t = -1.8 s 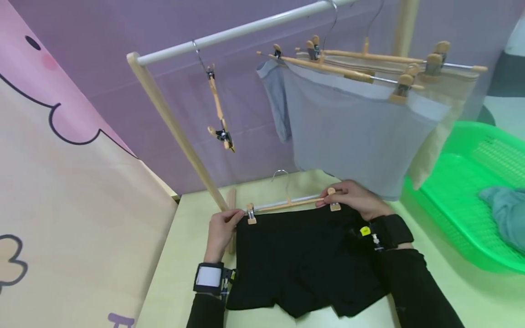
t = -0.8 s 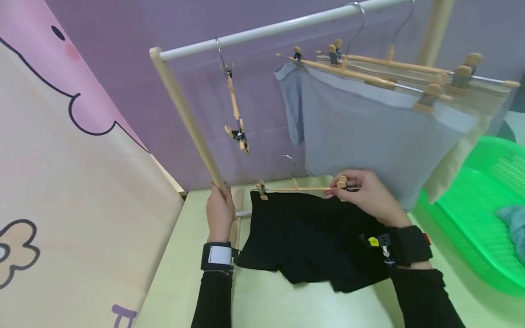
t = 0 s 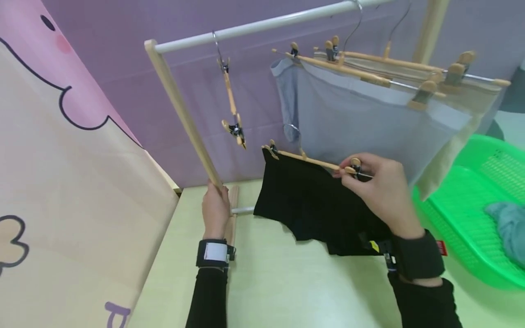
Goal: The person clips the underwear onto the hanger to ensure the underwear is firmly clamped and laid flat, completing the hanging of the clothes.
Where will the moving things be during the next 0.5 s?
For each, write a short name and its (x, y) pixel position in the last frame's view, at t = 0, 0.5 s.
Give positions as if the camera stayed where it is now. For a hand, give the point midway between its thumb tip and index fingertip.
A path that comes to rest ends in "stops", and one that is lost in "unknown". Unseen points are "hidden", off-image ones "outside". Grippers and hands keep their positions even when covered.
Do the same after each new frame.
black boxer briefs: (318, 204) (333, 159)
wooden clip hanger: (305, 159) (318, 110)
right hand: (343, 173) (363, 133)

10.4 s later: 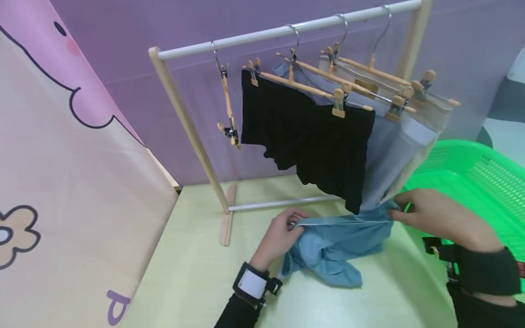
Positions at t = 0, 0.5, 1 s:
teal boxer briefs: (336, 244) (317, 244) hidden
left hand: (308, 222) (272, 219) unknown

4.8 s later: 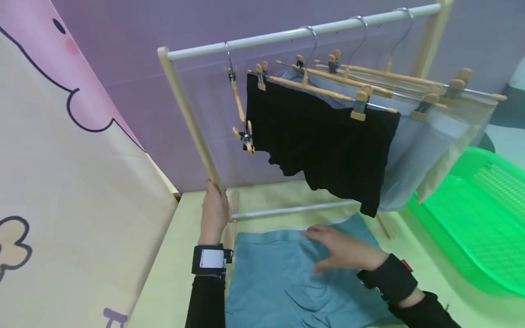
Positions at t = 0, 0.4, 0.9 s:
right hand: (307, 250) (287, 177) unknown

